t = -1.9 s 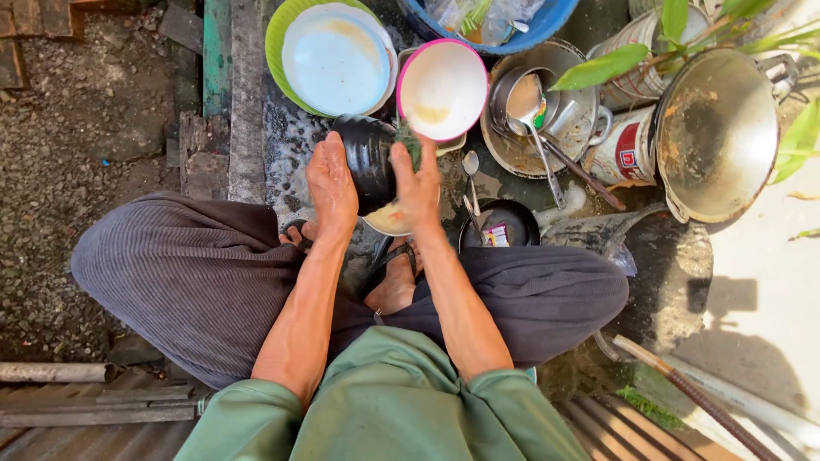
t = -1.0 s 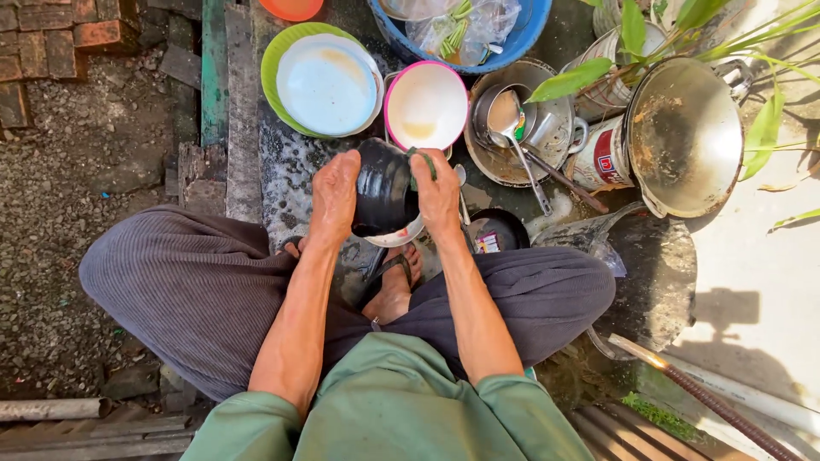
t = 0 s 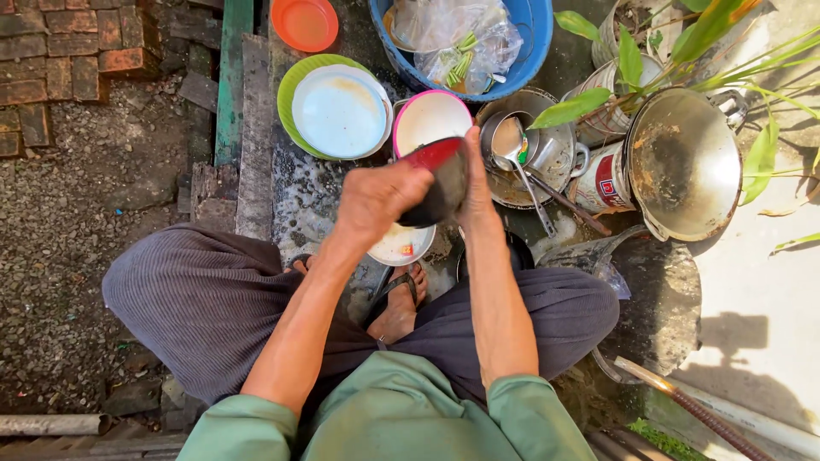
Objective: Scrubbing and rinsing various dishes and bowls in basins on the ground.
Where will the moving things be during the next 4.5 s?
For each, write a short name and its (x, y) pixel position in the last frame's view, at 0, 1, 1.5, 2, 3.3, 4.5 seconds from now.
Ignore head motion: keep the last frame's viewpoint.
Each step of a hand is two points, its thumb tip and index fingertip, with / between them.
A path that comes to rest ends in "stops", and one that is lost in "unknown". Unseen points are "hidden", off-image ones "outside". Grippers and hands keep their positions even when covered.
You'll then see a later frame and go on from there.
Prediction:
black bowl with red interior: (433, 182) (358, 150) (390, 169) (402, 184) (413, 183) (443, 140)
green scouring pad: hidden (386, 230) (383, 153) (376, 202) hidden (403, 225)
left hand: (426, 179)/(407, 195) (327, 150)/(306, 119) (351, 157)/(345, 131) (358, 168)/(364, 154) (414, 208)/(415, 164) (396, 172)/(381, 154)
right hand: (480, 129)/(439, 124) (386, 248)/(382, 221) (385, 186)/(391, 147) (376, 212)/(371, 187) (388, 241)/(392, 217) (457, 153)/(472, 153)

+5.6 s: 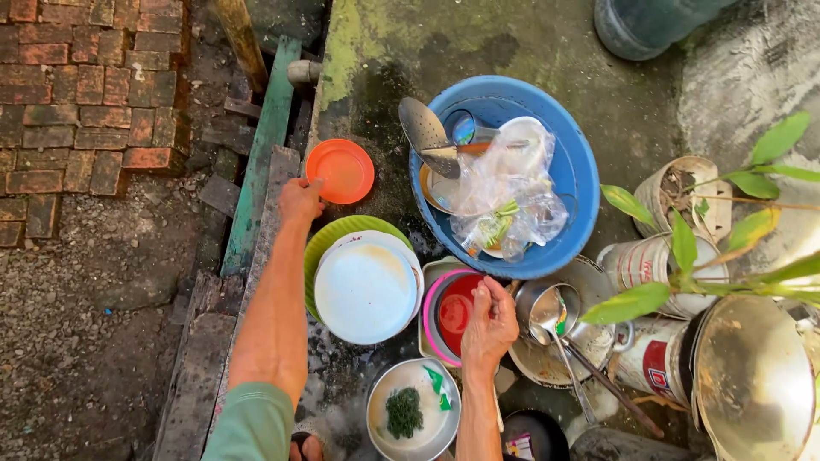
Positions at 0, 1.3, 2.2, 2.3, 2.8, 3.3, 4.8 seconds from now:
green scouring pad: (404, 412) (404, 412) (416, 367) (401, 371) (422, 374) (412, 408) (461, 367)
small orange bowl: (340, 172) (537, 309) (421, 377) (401, 386) (407, 395) (411, 390) (433, 426)
left hand: (321, 180)/(306, 181) (506, 313)/(529, 279) (400, 389)/(404, 356) (374, 377)/(385, 349) (391, 377)/(399, 359) (390, 358)/(403, 339) (441, 424)/(415, 436)
right hand: (484, 289)/(487, 280) (436, 379)/(430, 375) (401, 388)/(425, 358) (390, 406)/(400, 368) (413, 404)/(427, 363) (386, 435)/(396, 406) (458, 391)/(455, 358)

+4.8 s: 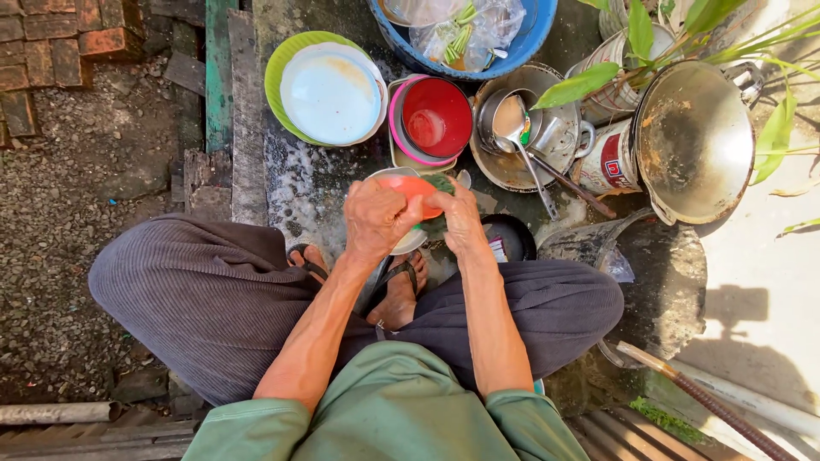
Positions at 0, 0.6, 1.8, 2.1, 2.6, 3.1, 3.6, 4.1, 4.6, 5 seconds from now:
black bowl with red interior: (436, 118) (436, 118) (436, 118) (436, 118) (436, 118) (431, 112) (422, 116) (335, 127) (331, 132) (331, 132)
green scouring pad: (438, 186) (392, 205) stops
small orange bowl: (410, 197) (323, 108) (325, 15) outside outside stops
stack of white and green plates: (327, 90) (327, 90) (321, 27) outside outside stops
pink bowl with white interior: (396, 118) (396, 118) (396, 118) (396, 118) (396, 118) (392, 110) (378, 105) (290, 104) (284, 106) (283, 107)
pink bowl nested in a dark bowl: hidden hidden hidden hidden hidden hidden hidden (420, 103) (416, 102) (428, 85)
blue plastic basin with dishes and bags: (464, 29) (464, 29) outside outside outside outside stops
left hand: (418, 199)/(397, 215) (303, 121)/(273, 95) (303, 42)/(278, 81) outside/(271, 29) outside/(260, 20) (327, 116)/(285, 87) (371, 152)/(340, 137) (327, 159)/(299, 139) (323, 162)/(291, 144) (322, 159)/(292, 145)
right hand: (435, 192)/(431, 174) (393, 194)/(412, 173) (439, 40)/(440, 35) (475, 31)/(478, 24) (480, 34)/(487, 24) (445, 126)/(476, 119) (438, 140)/(445, 124) (446, 126)/(465, 132) (431, 131)/(443, 142) (438, 124)/(441, 121)

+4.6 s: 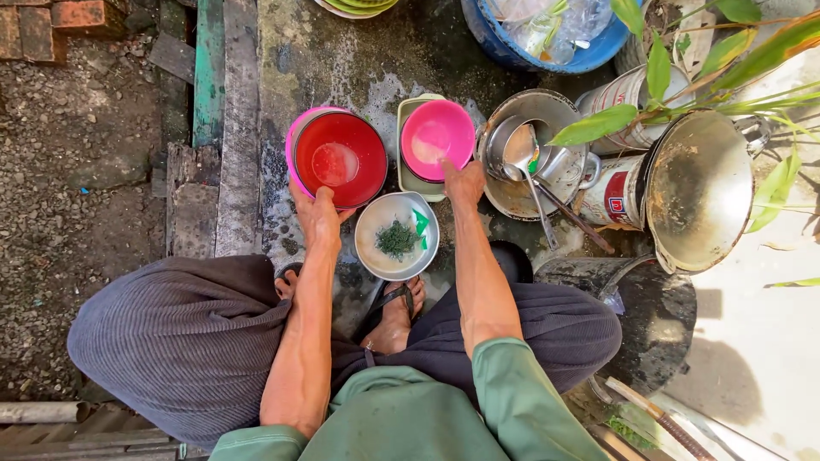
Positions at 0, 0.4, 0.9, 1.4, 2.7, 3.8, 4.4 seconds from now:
black bowl with red interior: (340, 159) (340, 157) (322, 137) hidden hidden hidden hidden
pink bowl with white interior: (292, 143) (294, 144) (312, 125) (378, 102) (398, 78) stops
pink bowl nested in a dark bowl: (438, 140) (455, 122) (366, 159) (335, 124) (384, 61) stops
cream rectangular dish: (419, 143) (419, 143) (419, 143) (438, 151) (438, 190) (418, 9) (405, 19)
left hand: (329, 191)/(294, 166) (327, 185)/(295, 165) (302, 161)/(332, 157) (326, 149)/(305, 131) (408, 192)/(410, 162) (400, 193)/(378, 149) (393, 186)/(371, 145)
right hand: (446, 158)/(457, 171) (455, 152)/(458, 148) (378, 172)/(394, 147) (445, 186)/(480, 177) (433, 211)/(444, 196) (417, 70)/(419, 77) (571, 152)/(591, 127)

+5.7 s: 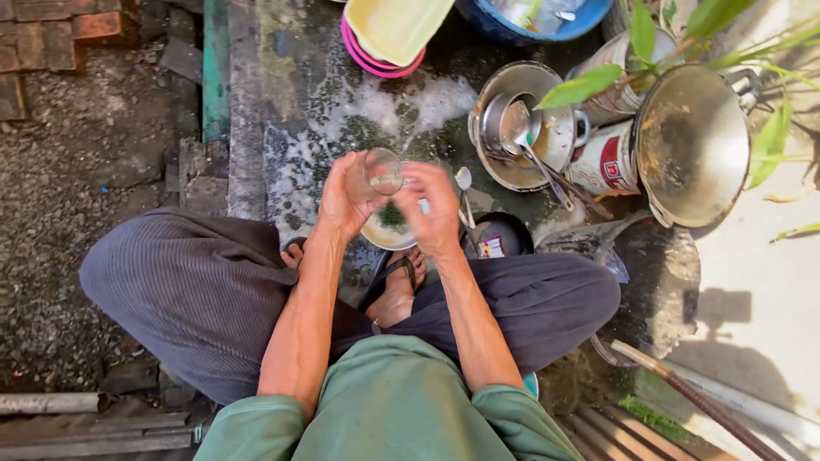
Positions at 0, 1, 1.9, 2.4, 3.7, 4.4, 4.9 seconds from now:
green scouring pad: (392, 215) (374, 197) (379, 201) (420, 165) (412, 173) (387, 197) (380, 204)
clear drinking glass: (377, 174) (362, 199) (369, 205) (387, 211) (389, 196) (352, 173) (348, 172)
left hand: (348, 152)/(372, 152) (367, 173)/(372, 174) (372, 177)/(381, 187) (392, 187)/(400, 171) (376, 179)/(389, 152) (329, 147)/(345, 140) (327, 152)/(323, 132)
right hand: (399, 192)/(401, 182) (352, 213)/(367, 179) (358, 216)/(364, 200) (453, 138)/(440, 148) (402, 180)/(399, 165) (382, 203)/(388, 185) (375, 212)/(380, 191)

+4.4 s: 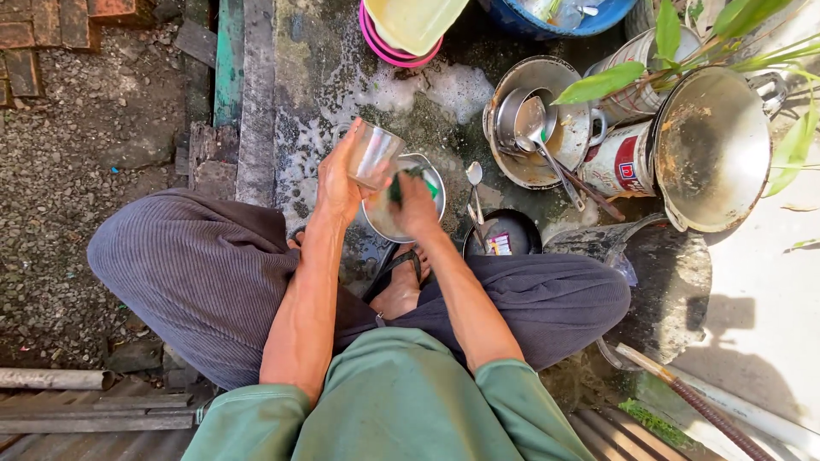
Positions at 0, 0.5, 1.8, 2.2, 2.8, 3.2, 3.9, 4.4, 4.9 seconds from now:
green scouring pad: (401, 187) (393, 194) (415, 181) (397, 195) (406, 173) (381, 189) (385, 200) (395, 192) (464, 169)
clear drinking glass: (374, 155) (371, 155) (377, 163) (370, 173) (386, 181) (389, 184) (385, 191) (395, 186) (395, 176)
left hand: (349, 131)/(364, 126) (346, 136)/(342, 116) (341, 131)/(370, 141) (331, 131)/(367, 146) (360, 141)/(386, 158) (378, 143)/(388, 168) (381, 145)/(386, 167) (391, 150)/(391, 167) (380, 146)/(394, 146)
right hand: (396, 193)/(402, 176) (388, 202)/(394, 181) (430, 156)/(433, 188) (413, 200)/(401, 183) (434, 174)/(427, 155) (374, 217)/(391, 198) (373, 219)/(379, 178) (376, 211)/(381, 186) (449, 163)/(457, 156)

